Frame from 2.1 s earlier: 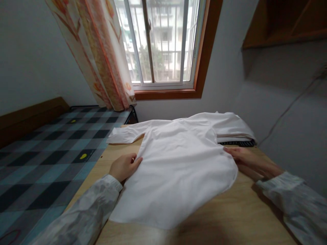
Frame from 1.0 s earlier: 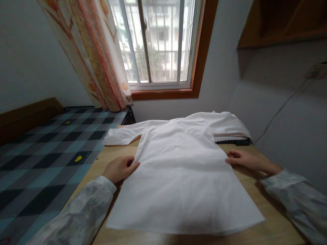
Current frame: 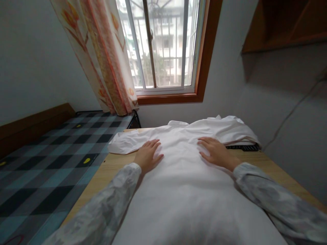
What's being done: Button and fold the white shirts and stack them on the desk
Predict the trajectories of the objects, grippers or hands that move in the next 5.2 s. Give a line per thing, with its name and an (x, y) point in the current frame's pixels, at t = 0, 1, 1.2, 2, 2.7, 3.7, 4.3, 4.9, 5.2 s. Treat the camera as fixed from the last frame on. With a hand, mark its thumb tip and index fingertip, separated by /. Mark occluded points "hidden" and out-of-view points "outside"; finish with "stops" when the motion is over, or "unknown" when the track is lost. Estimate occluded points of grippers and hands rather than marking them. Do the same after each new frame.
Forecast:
right hand: (201, 152)/(197, 144) (198, 155)/(194, 144) (197, 154)/(195, 145) (197, 151)/(195, 141) (200, 137)/(199, 137) (148, 138)/(153, 139) (148, 132)/(152, 137) (145, 131)/(150, 132) (146, 128)/(149, 131)

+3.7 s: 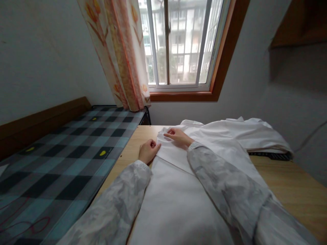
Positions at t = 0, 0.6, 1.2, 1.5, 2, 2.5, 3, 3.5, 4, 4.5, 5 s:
white long-sleeved shirt: (197, 171) (196, 169) (195, 169) (194, 169) (195, 170) (194, 172) (194, 174) (193, 175) (192, 175) (192, 175) (189, 173)
left hand: (160, 144)/(155, 148) (156, 140)/(156, 147) (162, 146)/(158, 148) (158, 142)/(156, 148) (161, 147)/(156, 145) (161, 148)/(160, 142) (156, 146)/(157, 146) (156, 144)/(156, 144) (154, 143)/(153, 144) (156, 135)/(154, 141) (158, 134)/(156, 137)
right hand: (164, 135)/(168, 136) (163, 129)/(166, 134) (160, 127)/(164, 129) (161, 124)/(163, 128) (165, 131)/(167, 129) (185, 141)/(190, 142) (206, 142)/(208, 144) (219, 159)/(218, 159) (225, 168)/(228, 172) (224, 170)/(219, 155) (202, 178)/(196, 158)

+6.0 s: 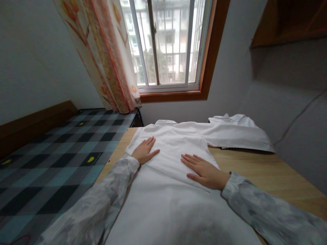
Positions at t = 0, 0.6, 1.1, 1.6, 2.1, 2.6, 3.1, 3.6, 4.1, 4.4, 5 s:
left hand: (159, 150)/(156, 140) (147, 142)/(143, 135) (157, 149)/(156, 140) (157, 149)/(155, 140) (157, 149)/(155, 140) (167, 143)/(166, 145) (165, 141)/(164, 149) (144, 171)/(143, 170) (156, 158)/(147, 160) (152, 157)/(144, 160) (150, 157)/(143, 159)
right hand: (188, 176)/(180, 159) (216, 159)/(212, 151) (247, 144)/(251, 145) unknown

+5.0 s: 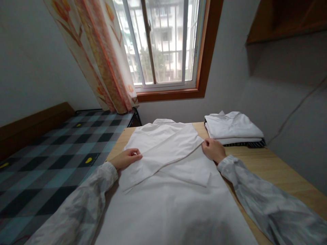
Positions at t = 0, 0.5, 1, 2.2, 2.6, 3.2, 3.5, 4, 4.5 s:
white long-sleeved shirt: (168, 171) (168, 170) (168, 170) (172, 162) (173, 160) (173, 165) (171, 168) (170, 170) (170, 170)
left hand: (146, 157)/(139, 159) (148, 154)/(142, 157) (144, 152)/(141, 156) (193, 121)/(188, 126) (190, 120)/(188, 123) (175, 122)/(173, 125) (142, 130)/(137, 132) (134, 137)/(131, 140) (153, 149)/(146, 151)
right hand: (204, 143)/(205, 147) (194, 160)/(189, 156) (189, 147)/(188, 141) (204, 143)/(202, 139) (207, 140)/(207, 142) (208, 142)/(208, 141) (204, 142)/(207, 139) (208, 143)/(209, 145) (208, 143)/(206, 140)

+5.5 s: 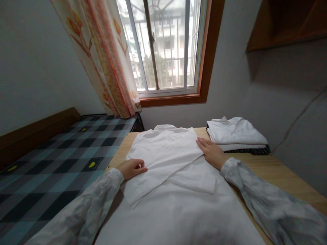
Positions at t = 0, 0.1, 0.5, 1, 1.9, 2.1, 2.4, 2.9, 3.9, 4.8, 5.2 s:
left hand: (148, 169)/(140, 171) (147, 169)/(139, 173) (145, 170)/(136, 176) (144, 172)/(135, 179) (142, 173)/(133, 181) (135, 161)/(128, 166) (137, 144)/(131, 148) (136, 140)/(135, 143) (155, 141)/(154, 134) (143, 141)/(139, 139) (136, 157)/(130, 159)
right hand: (206, 151)/(197, 142) (207, 152)/(197, 143) (202, 153)/(196, 147) (189, 140)/(192, 132) (188, 134)/(192, 128) (189, 136)/(194, 129) (187, 142)/(187, 134) (187, 139)/(189, 132) (178, 137)/(179, 129) (185, 143)/(186, 134) (184, 168)/(179, 154)

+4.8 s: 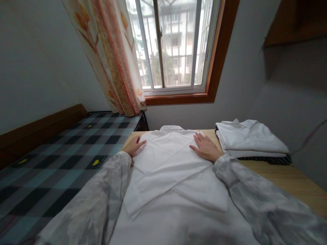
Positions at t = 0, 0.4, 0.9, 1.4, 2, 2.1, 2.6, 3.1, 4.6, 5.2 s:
white long-sleeved shirt: (175, 182) (176, 182) (181, 171) (180, 171) (182, 172) (182, 172) (192, 176) (191, 175) (195, 178) (185, 174)
left hand: (147, 141)/(143, 139) (139, 158)/(133, 160) (146, 146)/(141, 149) (149, 154)/(143, 156) (147, 162)/(149, 153) (152, 162)/(154, 152) (179, 168)/(178, 156) (164, 157)/(160, 149) (159, 238)/(172, 193) (142, 179)/(146, 175)
right hand: (191, 146)/(193, 136) (189, 174)/(185, 157) (192, 153)/(188, 144) (183, 165)/(178, 153) (183, 165)/(178, 153) (183, 165)/(178, 153) (183, 165)/(178, 153) (181, 151)/(179, 147) (198, 161)/(198, 158) (190, 156)/(192, 152)

